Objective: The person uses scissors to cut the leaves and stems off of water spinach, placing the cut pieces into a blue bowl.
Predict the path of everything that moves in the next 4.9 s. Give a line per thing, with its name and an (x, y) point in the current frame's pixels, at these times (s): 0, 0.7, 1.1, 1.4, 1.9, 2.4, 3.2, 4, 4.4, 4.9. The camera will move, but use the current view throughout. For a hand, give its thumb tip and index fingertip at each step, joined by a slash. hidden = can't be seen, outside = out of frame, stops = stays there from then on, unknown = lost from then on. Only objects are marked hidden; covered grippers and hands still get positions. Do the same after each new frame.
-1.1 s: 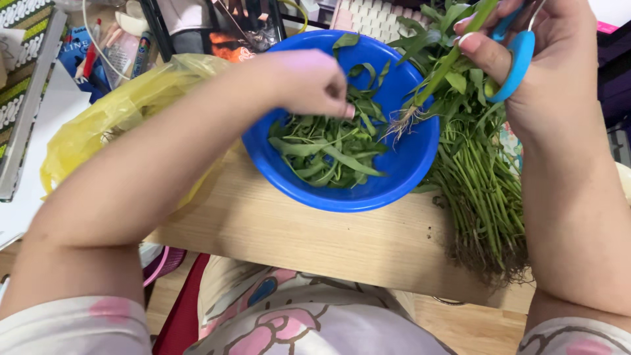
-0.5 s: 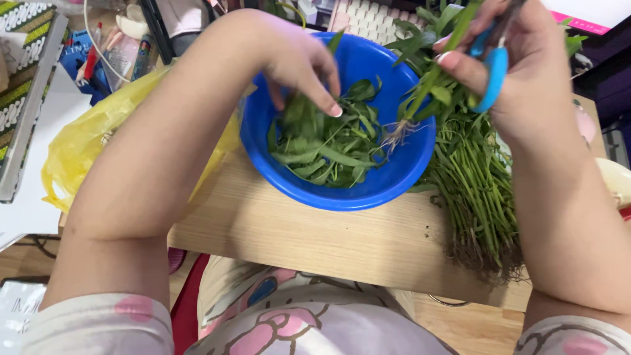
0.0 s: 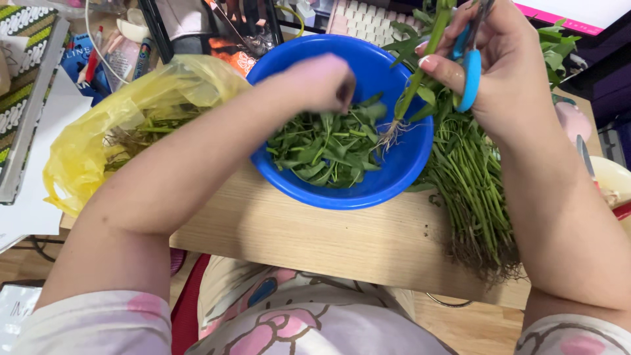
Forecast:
blue-handled scissors: (470, 47) (464, 53) (463, 56) (476, 48) (481, 31) (418, 53) (417, 79) (415, 93) (410, 73) (422, 84)
single water spinach stalk with roots: (421, 71) (418, 79) (416, 80) (423, 72) (424, 54) (392, 55) (398, 78) (394, 90) (383, 71) (313, 33)
pile of cut water spinach leaves: (325, 144) (323, 142) (327, 149) (325, 121) (325, 124) (333, 126) (330, 134) (327, 141) (325, 122) (325, 122)
left hand: (340, 113)/(343, 106) (324, 84)/(340, 65) (321, 146)/(342, 119) (338, 62)/(344, 48) (338, 106)/(346, 77) (328, 118)/(338, 114) (331, 124)/(360, 106) (349, 116)/(350, 93) (374, 112)/(368, 104) (312, 64)/(312, 61)
right hand: (422, 65)/(456, 26) (421, 72)/(447, 36) (418, 68)/(440, 40) (429, 57)/(447, 39) (432, 43)/(444, 27) (392, 82)/(407, 58) (392, 106)/(409, 81) (388, 116)/(405, 94) (378, 93)/(398, 68) (397, 111)/(399, 82)

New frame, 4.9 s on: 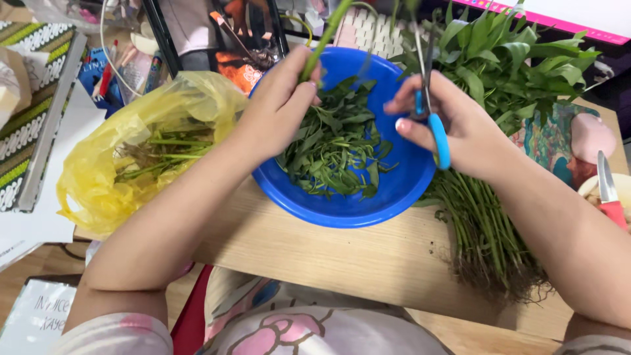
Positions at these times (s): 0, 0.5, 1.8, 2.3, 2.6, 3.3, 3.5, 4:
blue-handled scissors: (428, 99) (435, 115) (444, 127) (416, 126) (401, 120) (393, 119) (392, 127) (380, 139)
single water spinach stalk with roots: (317, 51) (319, 55) (316, 91) (311, 111) (307, 110) (322, 87) (312, 80) (324, 108)
left hand: (316, 81)/(317, 77) (314, 74)/(326, 59) (287, 114)/(298, 117) (287, 129)/(301, 141) (287, 126)/(299, 146) (320, 93)/(321, 109) (314, 84)/(316, 102) (323, 113)/(321, 133)
right hand: (402, 126)/(404, 97) (412, 148)/(415, 127) (428, 158)/(422, 150) (405, 155)/(402, 154) (385, 141)/(384, 146) (379, 137)/(382, 144) (381, 147)/(380, 151) (365, 158)/(375, 168)

